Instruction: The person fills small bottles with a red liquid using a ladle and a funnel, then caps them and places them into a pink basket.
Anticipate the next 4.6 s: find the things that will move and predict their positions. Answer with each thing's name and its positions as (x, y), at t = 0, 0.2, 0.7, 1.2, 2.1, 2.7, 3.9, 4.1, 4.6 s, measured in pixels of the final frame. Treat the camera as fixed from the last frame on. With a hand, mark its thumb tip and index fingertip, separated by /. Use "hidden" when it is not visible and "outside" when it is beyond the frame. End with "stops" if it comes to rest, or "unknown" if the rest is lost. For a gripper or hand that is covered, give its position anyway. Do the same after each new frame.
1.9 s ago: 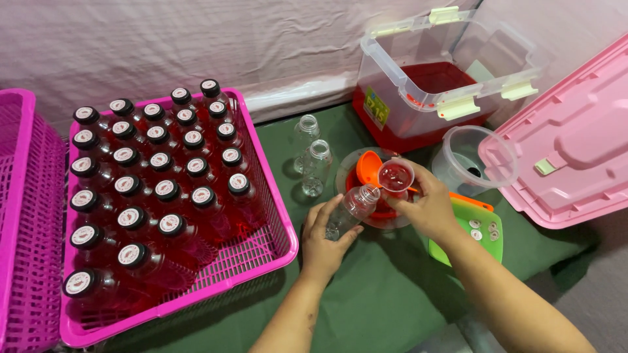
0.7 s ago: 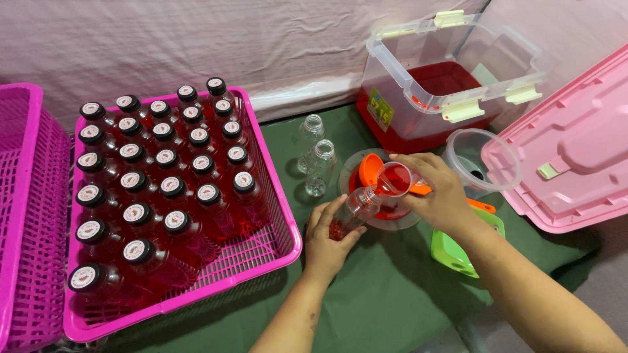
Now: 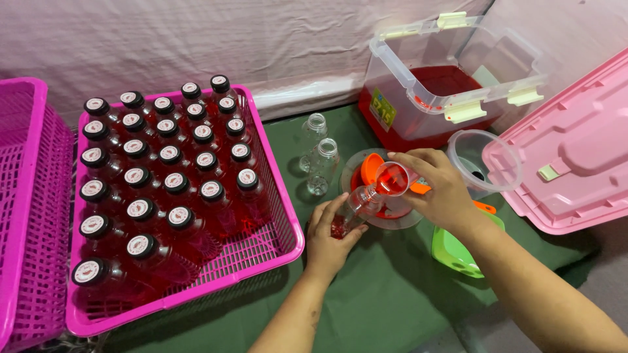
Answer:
clear plastic bottle: (353, 211) (354, 210) (354, 211) (354, 210) (353, 210) (351, 209) (340, 206) stops
left hand: (365, 232)/(345, 196) (365, 232)/(345, 196) (366, 230)/(345, 195) (365, 230)/(344, 195) (365, 229)/(343, 194) (365, 229)/(343, 195) (356, 220)/(330, 192) stops
right hand: (389, 189)/(390, 156) (390, 189)/(389, 155) (392, 185)/(388, 155) (394, 182)/(388, 157) (389, 179)/(383, 156) (403, 176)/(381, 155) (392, 193)/(415, 169) (390, 195)/(412, 170) (432, 200)/(431, 189)

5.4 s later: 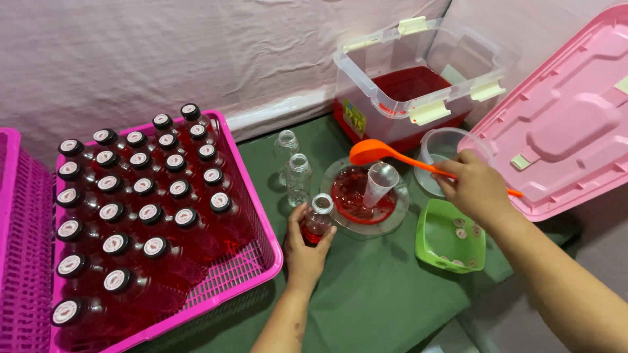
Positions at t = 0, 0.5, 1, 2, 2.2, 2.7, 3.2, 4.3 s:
orange plastic ladle: (417, 164) (460, 70) (402, 86) (414, 83) (425, 80) (444, 66) (480, 40) (468, 121)
right hand: (440, 179)/(436, 169) (497, 99)/(484, 85) (433, 79)/(409, 85) (445, 40)/(444, 46) (464, 37)/(465, 44) (509, 23)/(511, 25) outside (551, 70)/(555, 70)

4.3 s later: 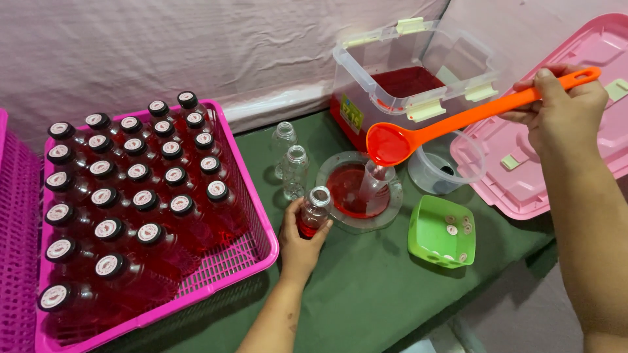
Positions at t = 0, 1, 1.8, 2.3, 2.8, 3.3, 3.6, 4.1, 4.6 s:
orange plastic ladle: (463, 119) (468, 126) (472, 132) (472, 140) (473, 155) (465, 179) (455, 137) (407, 172) (382, 185)
right hand: (544, 71)/(548, 71) (562, 79)/(567, 81) (569, 90)/(577, 89) (567, 103)/(574, 105) (556, 137)/(566, 138) (543, 210)/(555, 209) (529, 132)/(543, 132) (456, 160)/(465, 159) (422, 191)/(454, 163)

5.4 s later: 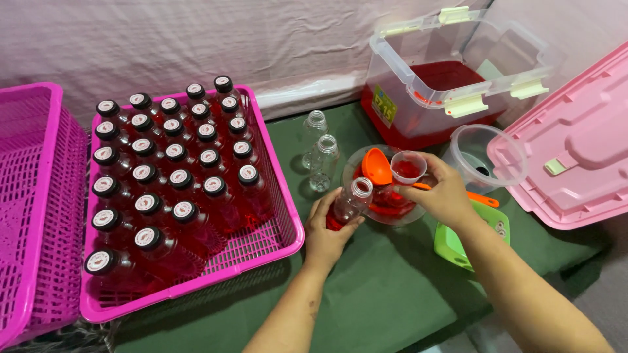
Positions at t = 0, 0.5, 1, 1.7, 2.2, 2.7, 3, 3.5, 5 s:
small clear measuring cup: (404, 175) (398, 174) (393, 175) (391, 173) (392, 172) (392, 169) (392, 167) (393, 164) (403, 176)
right hand: (394, 193)/(406, 156) (394, 189)/(394, 149) (400, 190)/(388, 153) (400, 181)/(381, 152) (402, 180)/(380, 152) (404, 177)/(376, 152) (403, 176)/(375, 153) (403, 174)/(369, 154) (434, 193)/(439, 178)

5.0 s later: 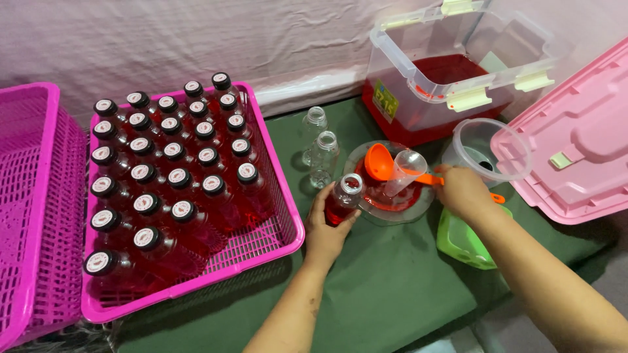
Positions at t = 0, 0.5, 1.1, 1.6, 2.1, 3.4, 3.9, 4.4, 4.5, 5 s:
orange plastic ladle: (425, 178) (431, 165) (485, 112) (469, 57) (464, 60) (536, 24) (541, 60) (525, 110) (529, 112) (537, 116)
right hand: (436, 189)/(441, 173) (443, 176)/(441, 168) (515, 155)/(491, 131) (508, 66)/(491, 60) (490, 35)/(500, 31) outside outside outside outside outside

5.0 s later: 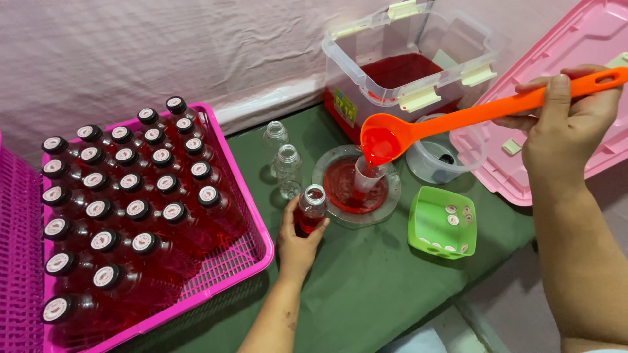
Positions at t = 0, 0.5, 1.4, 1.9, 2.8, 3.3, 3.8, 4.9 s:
small clear measuring cup: (367, 177) (367, 177) (367, 177) (367, 177) (364, 175) (354, 171) (347, 175) (346, 172)
orange plastic ladle: (471, 115) (471, 127) (436, 143) (405, 181) (377, 176) stops
right hand: (565, 76)/(570, 76) (559, 100)/(572, 98) (496, 134)/(510, 138) (467, 173)/(480, 172) (352, 190)/(369, 160) (350, 186)/(353, 148) (348, 189)/(338, 153) (353, 182)/(331, 153)

